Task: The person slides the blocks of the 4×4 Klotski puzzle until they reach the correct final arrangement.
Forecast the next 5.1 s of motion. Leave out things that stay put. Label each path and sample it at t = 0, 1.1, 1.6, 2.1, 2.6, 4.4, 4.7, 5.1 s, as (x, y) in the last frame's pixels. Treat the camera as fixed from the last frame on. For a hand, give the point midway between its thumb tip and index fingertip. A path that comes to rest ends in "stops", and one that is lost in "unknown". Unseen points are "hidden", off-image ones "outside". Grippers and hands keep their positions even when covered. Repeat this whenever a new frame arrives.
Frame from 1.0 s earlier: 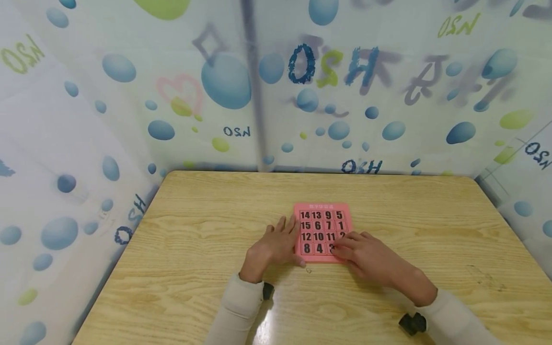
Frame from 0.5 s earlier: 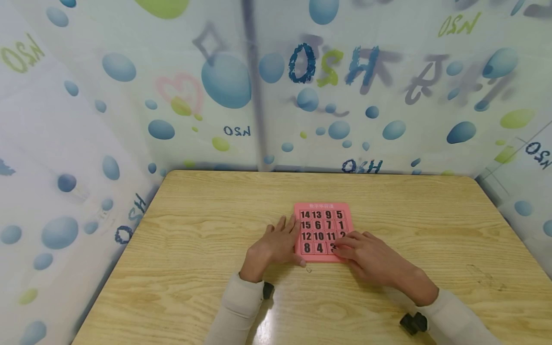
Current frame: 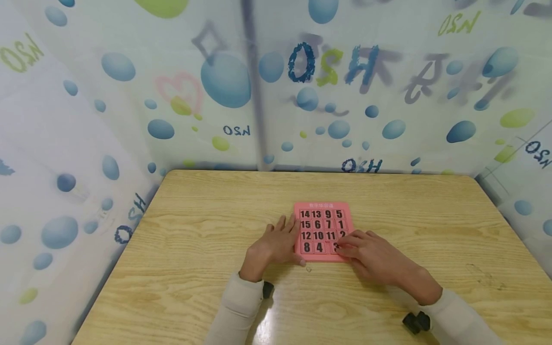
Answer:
right hand: (335, 255) (341, 256) (343, 257) (346, 257) (341, 253) (318, 257) stops

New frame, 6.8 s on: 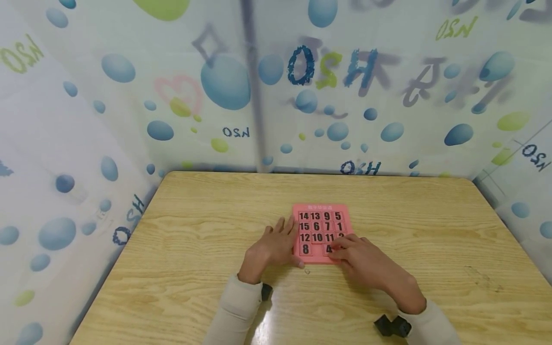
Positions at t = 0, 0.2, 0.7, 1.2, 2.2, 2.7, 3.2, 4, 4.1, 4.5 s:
pink tile number 8: (306, 249) (306, 249) (306, 249) (306, 249) (310, 250) (313, 250) (315, 249) (319, 250) (319, 250) hidden
right hand: (327, 260) (328, 260) (330, 260) (314, 258) (308, 259) (311, 259) (313, 259) (317, 259) (317, 259) (308, 252)

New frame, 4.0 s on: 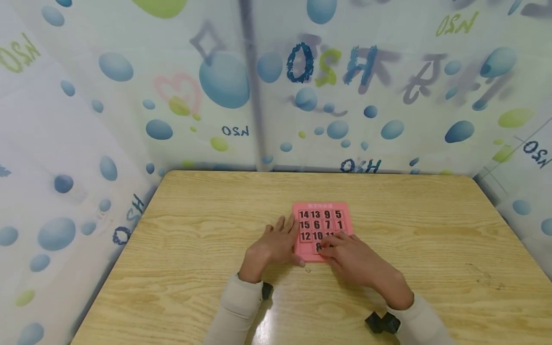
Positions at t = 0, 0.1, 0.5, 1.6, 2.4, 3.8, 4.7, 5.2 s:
pink tile number 12: (305, 236) (305, 236) (305, 236) (305, 239) (306, 246) stops
right hand: (317, 258) (317, 258) (308, 251) (298, 254) (299, 261) (297, 236) (297, 243) (297, 247)

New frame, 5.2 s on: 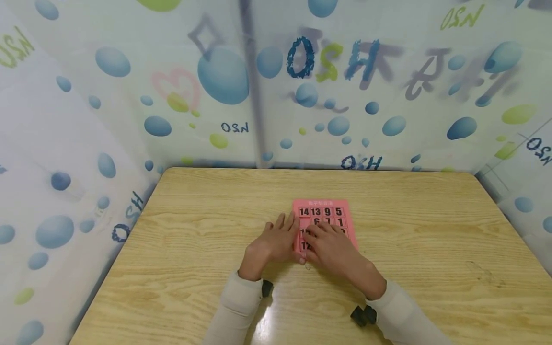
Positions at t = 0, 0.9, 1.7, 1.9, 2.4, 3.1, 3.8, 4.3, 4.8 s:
right hand: (297, 245) (299, 232) (297, 224) (297, 225) (297, 228) (297, 232) (297, 235) (298, 231) (307, 225)

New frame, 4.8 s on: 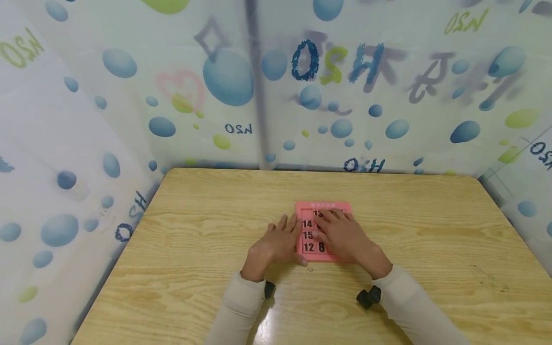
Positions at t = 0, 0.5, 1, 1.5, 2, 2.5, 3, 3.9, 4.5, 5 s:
pink tile number 13: (318, 214) (317, 213) (314, 213) (310, 213) stops

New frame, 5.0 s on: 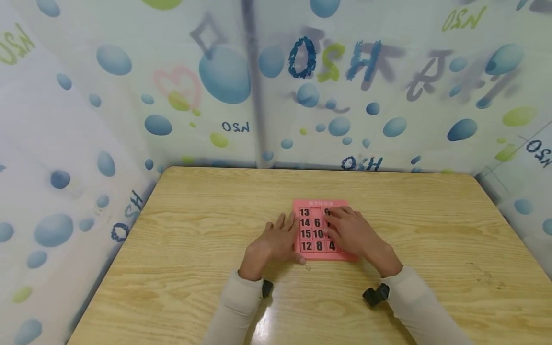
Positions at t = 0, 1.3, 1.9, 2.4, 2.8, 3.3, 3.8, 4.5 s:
pink tile number 9: (327, 212) (320, 212) stops
right hand: (319, 224) (311, 224) (308, 226) (307, 225) (309, 225) (329, 219) (334, 222) (333, 222)

